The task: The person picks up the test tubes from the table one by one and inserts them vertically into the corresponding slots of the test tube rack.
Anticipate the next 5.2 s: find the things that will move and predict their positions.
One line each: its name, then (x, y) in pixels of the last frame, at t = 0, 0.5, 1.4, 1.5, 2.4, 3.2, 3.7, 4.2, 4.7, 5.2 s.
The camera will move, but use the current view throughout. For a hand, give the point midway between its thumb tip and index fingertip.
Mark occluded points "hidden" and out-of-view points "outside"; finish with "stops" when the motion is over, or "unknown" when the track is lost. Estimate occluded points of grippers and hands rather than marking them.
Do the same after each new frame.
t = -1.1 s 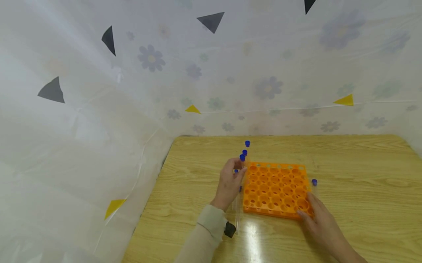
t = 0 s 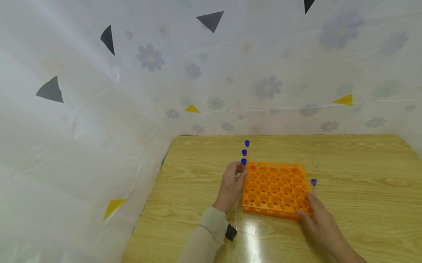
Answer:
clear test tube with blue cap: (236, 179) (236, 179) (236, 179) (236, 179) (236, 179) (234, 190) (231, 186) (229, 177) (224, 168) (224, 165)
left hand: (249, 169) (249, 168) (232, 180) (233, 182) (235, 189) (233, 192) (231, 192) (231, 182) (228, 174) (229, 169)

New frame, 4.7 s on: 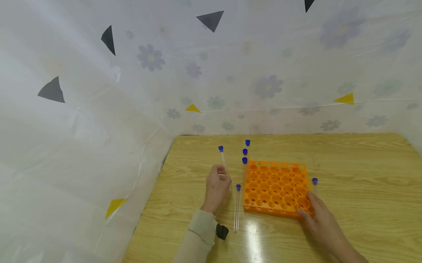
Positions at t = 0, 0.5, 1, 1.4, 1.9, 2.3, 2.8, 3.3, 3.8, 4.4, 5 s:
clear test tube with blue cap: (225, 167) (223, 164) (232, 165) (237, 169) (242, 173) (244, 176) (245, 178) (247, 181) stops
left hand: (229, 173) (230, 168) (238, 170) (243, 175) (248, 179) (250, 183) (250, 185) (250, 187) (250, 188) (251, 188) (242, 188)

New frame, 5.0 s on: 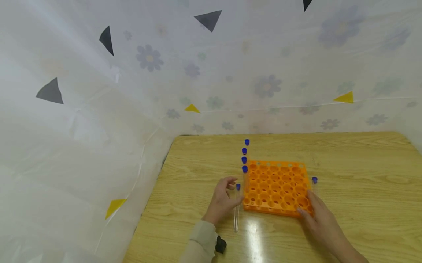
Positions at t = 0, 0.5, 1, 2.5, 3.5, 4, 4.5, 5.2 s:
clear test tube with blue cap: (237, 209) (237, 209) (236, 209) (234, 200) (231, 184) (230, 178) (237, 186) (245, 192)
left hand: (242, 188) (238, 192) (240, 197) (236, 192) (233, 174) (232, 171) (240, 180) (248, 189)

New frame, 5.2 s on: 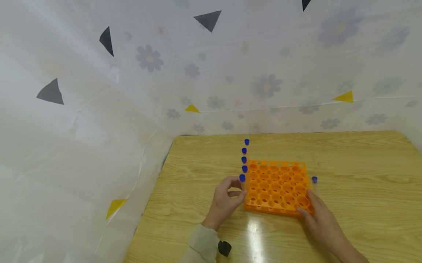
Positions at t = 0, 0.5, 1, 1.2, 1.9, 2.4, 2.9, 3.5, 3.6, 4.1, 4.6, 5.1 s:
clear test tube with blue cap: (315, 186) (315, 186) (315, 186) (315, 186) (315, 186) (315, 186) (315, 186) (315, 186) (315, 186) (315, 186) (315, 186) (313, 203)
left hand: (248, 189) (249, 192) (249, 194) (248, 193) (237, 187) (245, 193) (246, 195) stops
right hand: (305, 198) (305, 198) (305, 198) (305, 198) (305, 198) (305, 198) (305, 198) (305, 198) (306, 198) (311, 194) (320, 188) (320, 189)

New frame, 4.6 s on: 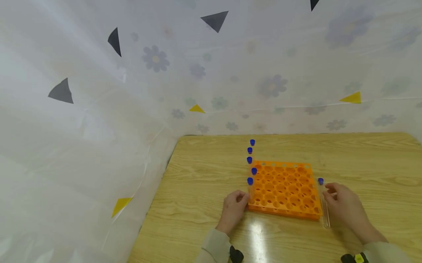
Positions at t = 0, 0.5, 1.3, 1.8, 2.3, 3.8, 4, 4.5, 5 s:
clear test tube with blue cap: (324, 203) (323, 202) (327, 199) (330, 196) (331, 190) (300, 174) (294, 174) (280, 177) (269, 183)
right hand: (326, 190) (326, 191) (329, 196) (330, 190) (327, 183) (301, 169) (296, 170) (285, 176) (272, 182)

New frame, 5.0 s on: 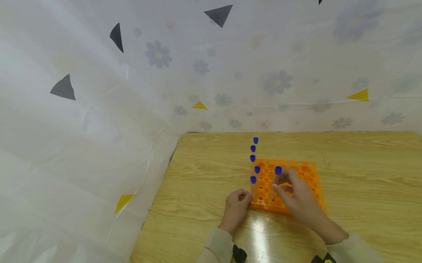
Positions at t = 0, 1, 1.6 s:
clear test tube with blue cap: (274, 186) (266, 193) (265, 196)
right hand: (276, 181) (268, 190) (267, 195)

